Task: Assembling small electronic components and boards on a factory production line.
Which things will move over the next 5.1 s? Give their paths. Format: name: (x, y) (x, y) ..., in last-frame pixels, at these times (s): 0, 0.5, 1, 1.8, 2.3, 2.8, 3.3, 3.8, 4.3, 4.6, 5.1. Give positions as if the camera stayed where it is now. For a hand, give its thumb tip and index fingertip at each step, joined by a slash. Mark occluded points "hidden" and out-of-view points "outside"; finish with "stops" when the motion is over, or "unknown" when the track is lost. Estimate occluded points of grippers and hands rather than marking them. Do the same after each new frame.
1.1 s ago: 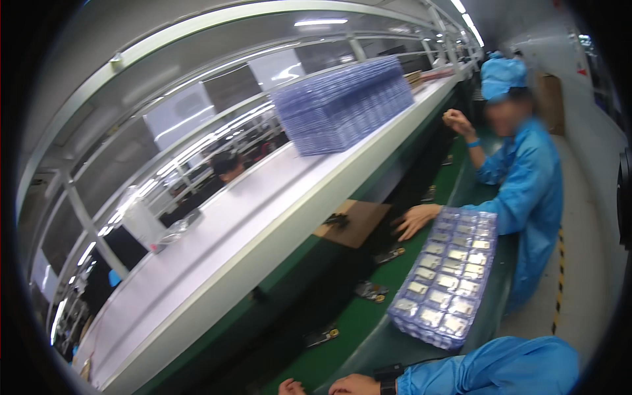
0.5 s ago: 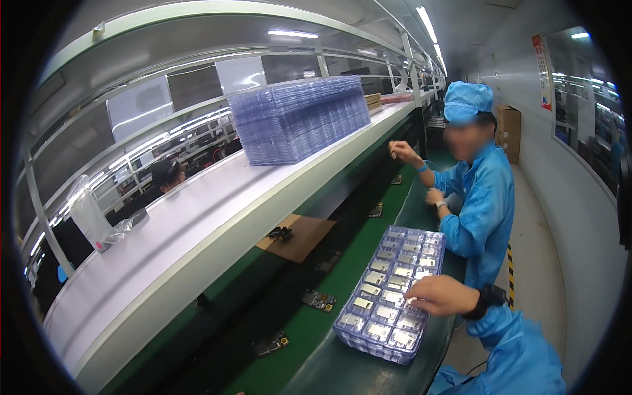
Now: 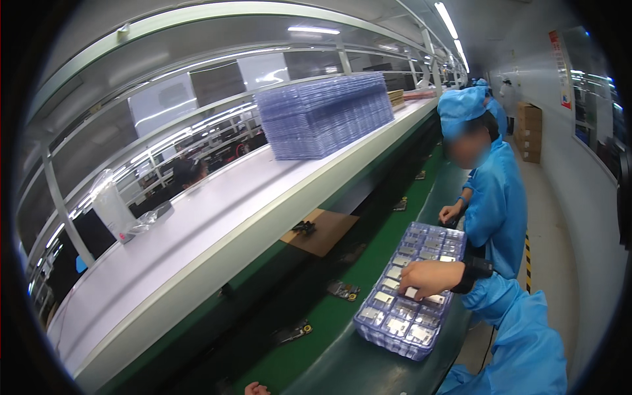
black circuit board with yellow ring: hidden outside outside outside outside (276, 394) outside outside outside outside outside
small silver metal shield: (411, 292) hidden hidden (279, 390) (281, 394) (282, 391) outside hidden hidden hidden hidden
left hand: (261, 387)/(259, 382) outside outside outside outside/(245, 394) outside/(247, 392) outside/(250, 394) outside outside outside outside
right hand: (417, 296)/(404, 290) outside outside (299, 394)/(289, 387) outside/(289, 389) (300, 394)/(291, 389) outside/(290, 392) outside outside outside outside/(287, 386)

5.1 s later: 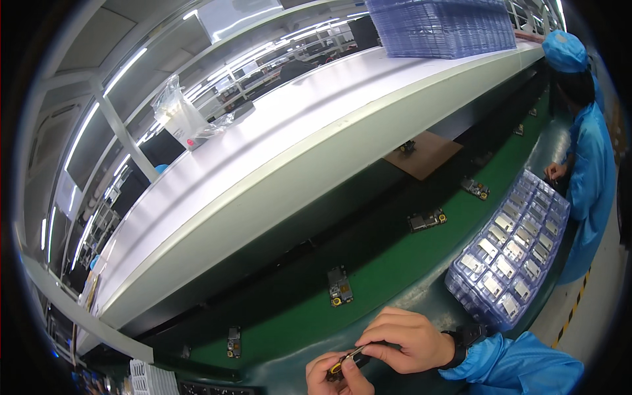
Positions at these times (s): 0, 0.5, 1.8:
black circuit board with yellow ring: (347, 363) (353, 347) (353, 366)
left hand: (349, 362)/(332, 356) (353, 348)/(336, 333) (277, 332)/(266, 327)
right hand: (367, 353)/(361, 341) (371, 346)/(366, 333) (349, 353)/(350, 356)

